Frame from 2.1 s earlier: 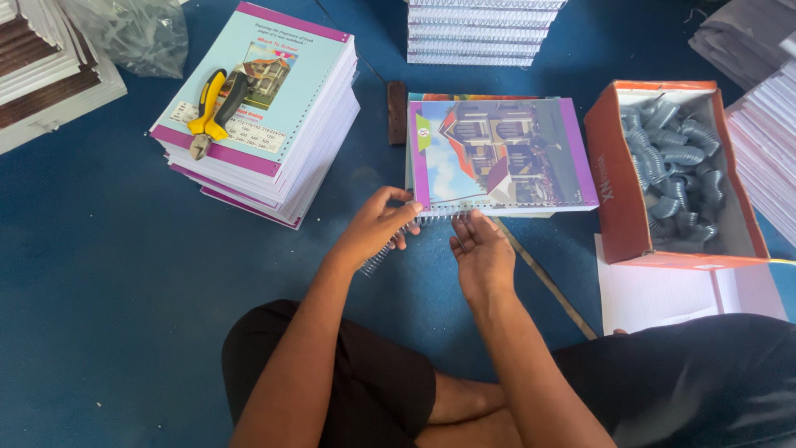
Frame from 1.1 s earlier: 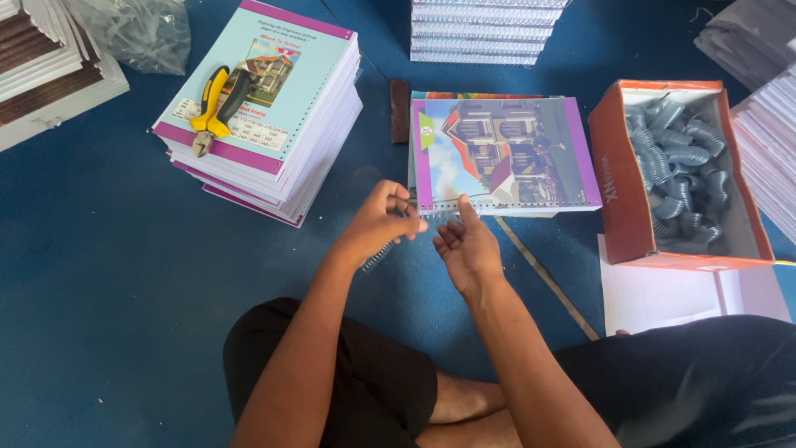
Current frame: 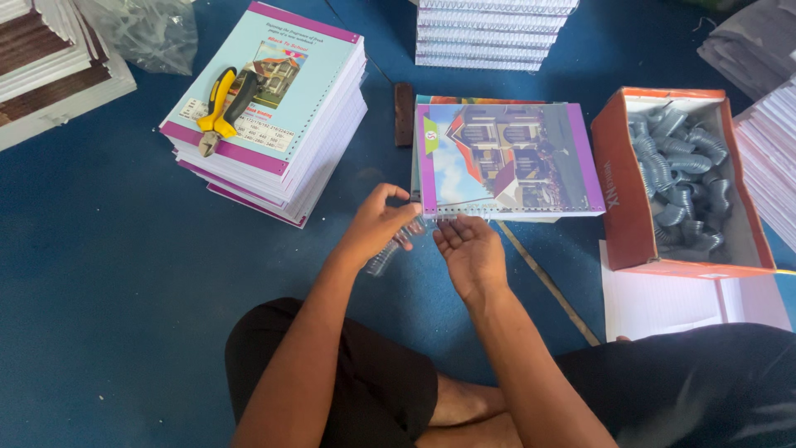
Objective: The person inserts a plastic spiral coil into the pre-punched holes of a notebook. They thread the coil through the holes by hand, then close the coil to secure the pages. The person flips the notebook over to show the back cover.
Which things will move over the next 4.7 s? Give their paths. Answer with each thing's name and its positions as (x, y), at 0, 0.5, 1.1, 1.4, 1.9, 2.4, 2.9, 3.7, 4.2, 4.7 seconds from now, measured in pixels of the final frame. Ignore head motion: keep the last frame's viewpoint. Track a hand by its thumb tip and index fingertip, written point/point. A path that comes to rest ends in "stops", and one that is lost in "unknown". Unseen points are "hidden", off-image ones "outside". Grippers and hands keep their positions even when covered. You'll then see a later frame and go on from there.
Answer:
left hand: (418, 209)/(409, 200) (423, 211)/(415, 202) (418, 214)/(401, 198) (422, 215)/(415, 209) (440, 207)/(439, 212) (433, 201)/(436, 214) (436, 209)/(430, 212) (431, 202)/(434, 212) (437, 200)/(424, 210) (437, 199)/(428, 216)
right hand: (465, 212)/(455, 207) (463, 215)/(461, 221) (490, 216)/(483, 219) (489, 211)/(485, 220) (492, 204)/(477, 215) (476, 222)/(479, 202) (479, 212)/(465, 217) (469, 216)/(470, 203) (470, 216)/(470, 206) (488, 225)/(482, 222)

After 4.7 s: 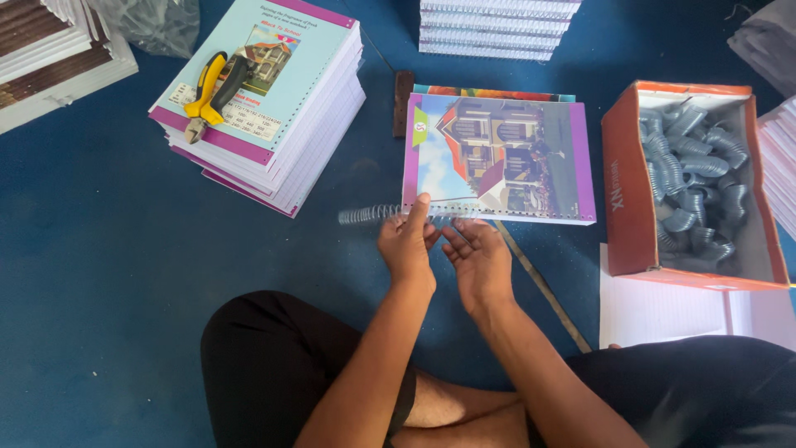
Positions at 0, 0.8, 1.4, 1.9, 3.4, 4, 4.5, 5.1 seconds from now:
left hand: (423, 196)/(417, 212) (415, 210)/(398, 201) (411, 198)/(417, 198) (413, 199)/(421, 199) (415, 206)/(408, 192) (425, 204)/(413, 194) (427, 207)/(411, 196) (428, 207)/(408, 206)
right hand: (475, 225)/(470, 221) (483, 206)/(465, 215) (468, 207)/(464, 213) (465, 205)/(455, 213) (487, 202)/(476, 210) (475, 202)/(467, 210) (473, 202)/(467, 212) (467, 209)/(466, 221)

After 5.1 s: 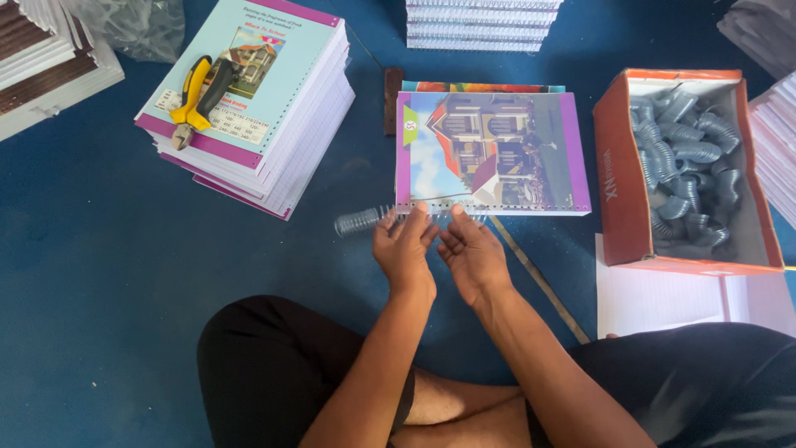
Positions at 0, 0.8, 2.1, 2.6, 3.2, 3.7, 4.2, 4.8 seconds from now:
left hand: (420, 209)/(400, 209) (409, 212)/(406, 198) (419, 213)/(405, 201) (417, 208)/(417, 205) (416, 202)/(419, 211) (416, 207)/(413, 199) (415, 198)/(419, 209) (411, 202)/(412, 204)
right hand: (460, 209)/(460, 220) (485, 212)/(476, 217) (474, 203)/(467, 208) (466, 204)/(458, 208) (480, 213)/(476, 214) (493, 214)/(486, 216) (476, 212)/(476, 215) (471, 205)/(470, 206)

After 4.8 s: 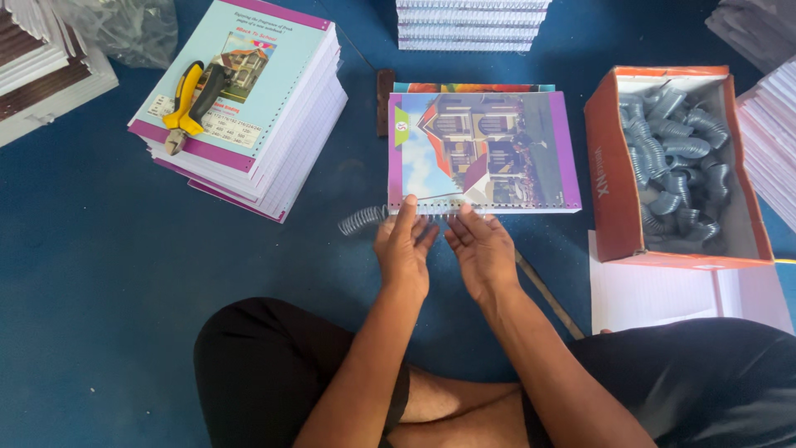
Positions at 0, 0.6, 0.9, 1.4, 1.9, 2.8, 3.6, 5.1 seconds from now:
right hand: (468, 204)/(467, 206) (464, 207)/(461, 212) (471, 218)/(462, 216) (490, 207)/(469, 209) (498, 202)/(477, 204) (484, 199)/(474, 212) (475, 215)/(468, 217) (502, 202)/(484, 208)

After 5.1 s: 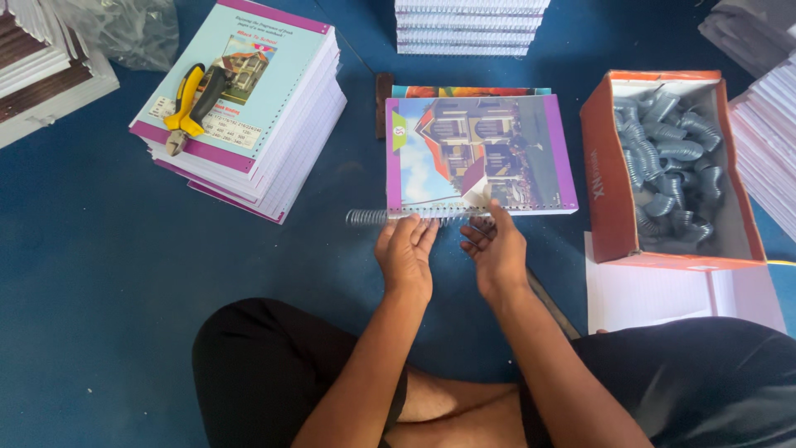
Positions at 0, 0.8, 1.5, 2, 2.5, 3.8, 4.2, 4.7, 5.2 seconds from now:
left hand: (414, 215)/(413, 207) (410, 204)/(414, 211) (415, 208)/(412, 202) (432, 212)/(430, 203) (414, 205)/(412, 200) (413, 200)/(413, 206) (407, 199)/(408, 205) (407, 199)/(410, 212) (415, 199)/(416, 209)
right hand: (498, 203)/(481, 209) (484, 209)/(473, 202) (472, 205)/(464, 210) (472, 204)/(466, 216) (489, 220)/(487, 221) (472, 211)/(467, 203) (476, 208)/(466, 207) (472, 210)/(466, 211) (495, 218)/(493, 220)

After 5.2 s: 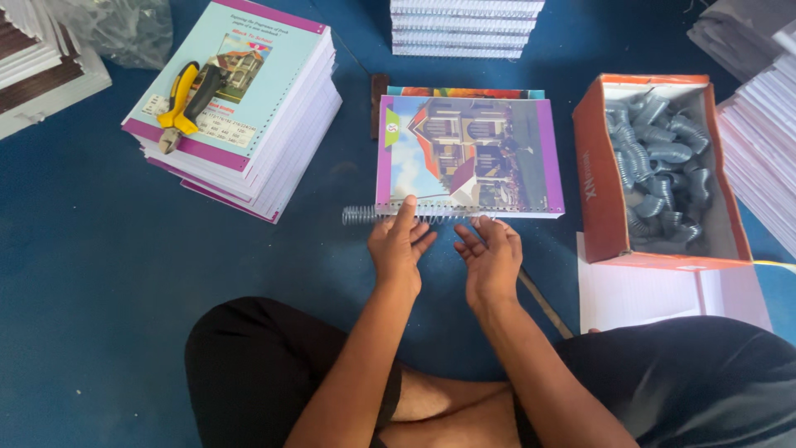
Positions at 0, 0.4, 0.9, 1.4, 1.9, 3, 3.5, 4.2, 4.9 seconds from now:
right hand: (489, 220)/(487, 222) (495, 217)/(494, 221) (509, 197)/(479, 211) (483, 203)/(469, 212) (480, 204)/(464, 212) (504, 216)/(491, 216) (508, 215)/(500, 217) (483, 209)/(479, 202) (488, 203)/(476, 215)

